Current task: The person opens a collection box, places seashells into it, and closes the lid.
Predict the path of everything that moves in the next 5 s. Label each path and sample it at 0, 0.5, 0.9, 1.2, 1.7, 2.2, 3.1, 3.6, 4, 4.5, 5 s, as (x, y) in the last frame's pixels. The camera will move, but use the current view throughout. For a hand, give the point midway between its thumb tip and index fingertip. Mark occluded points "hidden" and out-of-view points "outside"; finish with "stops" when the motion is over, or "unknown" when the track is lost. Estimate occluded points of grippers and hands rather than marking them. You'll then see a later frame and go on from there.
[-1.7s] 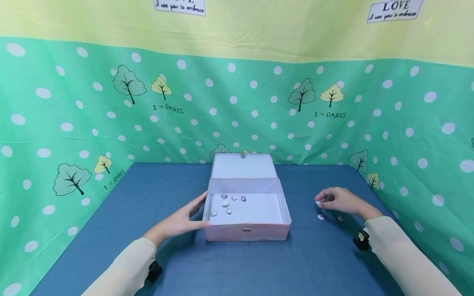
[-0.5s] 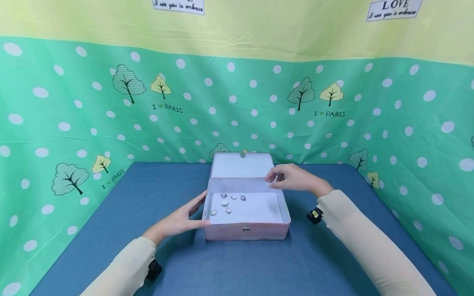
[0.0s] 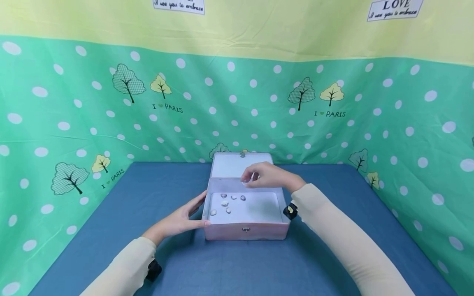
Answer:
small purple-edged seashell: (244, 183) (238, 186) (238, 187) (251, 202) stops
small white seashell: (320, 216) (320, 216) (320, 216) (320, 216) (320, 216) (320, 216) (320, 216) (320, 216) (319, 216) (318, 213) (317, 200)
right hand: (240, 186) (233, 189) (233, 190) (234, 189) (249, 186) (277, 189) (313, 209) (316, 220) (316, 220) (315, 215) (313, 202)

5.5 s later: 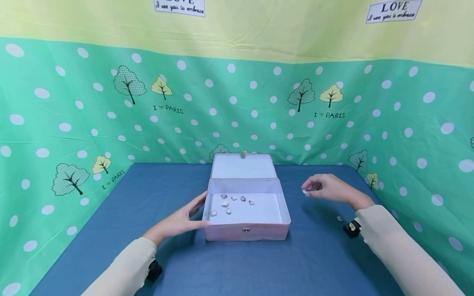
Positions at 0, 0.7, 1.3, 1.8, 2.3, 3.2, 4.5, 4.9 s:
small white seashell: (305, 192) (273, 184) (250, 186) (246, 191) (237, 214) stops
right hand: (303, 193) (268, 186) (245, 190) (241, 196) (244, 197) (289, 197) (336, 222) (338, 223)

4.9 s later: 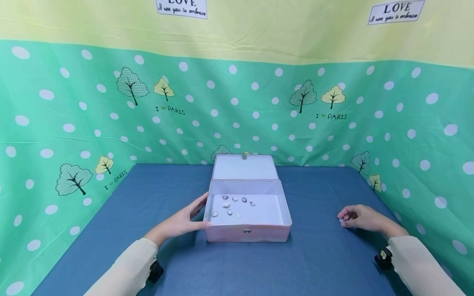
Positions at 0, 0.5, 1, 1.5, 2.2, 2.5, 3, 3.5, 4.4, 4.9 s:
small grey-white seashell: (341, 221) (342, 221) (340, 219) (333, 207) (311, 197) (296, 193) (272, 187) (253, 191) (246, 220) (246, 220)
right hand: (340, 225) (339, 224) (337, 222) (330, 209) (306, 198) (291, 196) (267, 190) (247, 196) (247, 204) (253, 200)

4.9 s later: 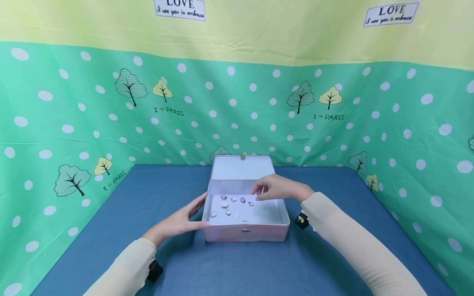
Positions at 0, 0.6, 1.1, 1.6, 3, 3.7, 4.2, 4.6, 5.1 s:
pink tin box with hinged lid: (245, 199) (245, 199) (245, 199) (245, 198) (246, 190) stops
left hand: (203, 208) (202, 195) (196, 178) (203, 178) (205, 173) (204, 169) (204, 153) (203, 152) (203, 149)
right hand: (251, 200) (266, 184) (276, 175) (274, 177) (272, 173) (274, 173) (274, 173) (275, 169) (277, 161)

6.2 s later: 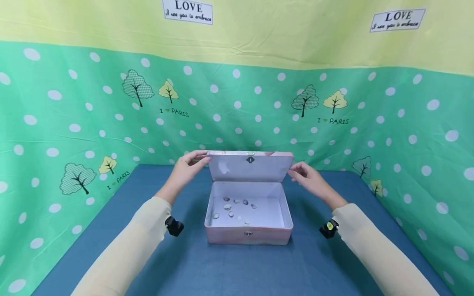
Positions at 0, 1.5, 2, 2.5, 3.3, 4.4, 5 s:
pink tin box with hinged lid: (249, 197) (249, 207) (249, 210) stops
left hand: (205, 155) (206, 176) (207, 187) (204, 190) unknown
right hand: (286, 172) (242, 193) (243, 212) (243, 222) (242, 238) (240, 248) (241, 247)

